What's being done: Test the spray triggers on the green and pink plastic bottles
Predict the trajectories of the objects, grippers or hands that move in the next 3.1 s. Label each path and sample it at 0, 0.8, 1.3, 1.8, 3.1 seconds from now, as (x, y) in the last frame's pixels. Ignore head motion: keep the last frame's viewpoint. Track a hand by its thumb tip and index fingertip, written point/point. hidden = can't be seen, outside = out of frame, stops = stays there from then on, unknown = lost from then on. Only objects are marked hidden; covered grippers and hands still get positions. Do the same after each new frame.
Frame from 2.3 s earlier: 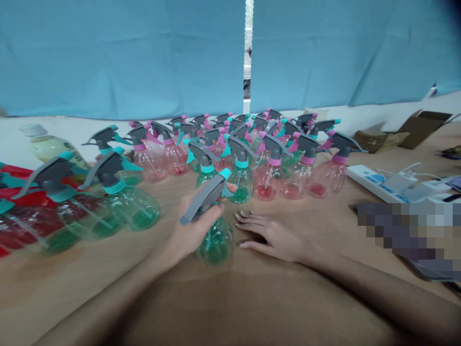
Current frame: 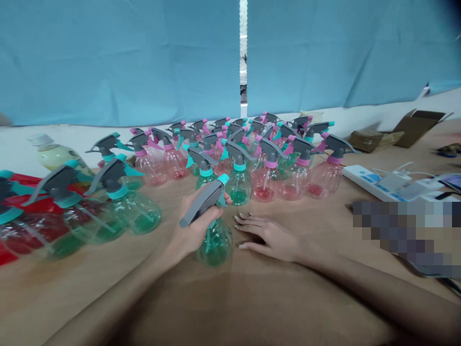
green spray bottle with gray and teal trigger: (213, 227) (214, 225) (213, 226) (206, 226) (174, 208)
left hand: (220, 208)/(230, 200) (221, 203)/(228, 197) (222, 203)/(230, 194) (213, 205)/(221, 189) (159, 256)/(160, 237)
right hand: (244, 250)/(234, 227) (241, 252)/(233, 225) (222, 262)/(226, 220) (193, 268)/(211, 217) (162, 227)/(184, 200)

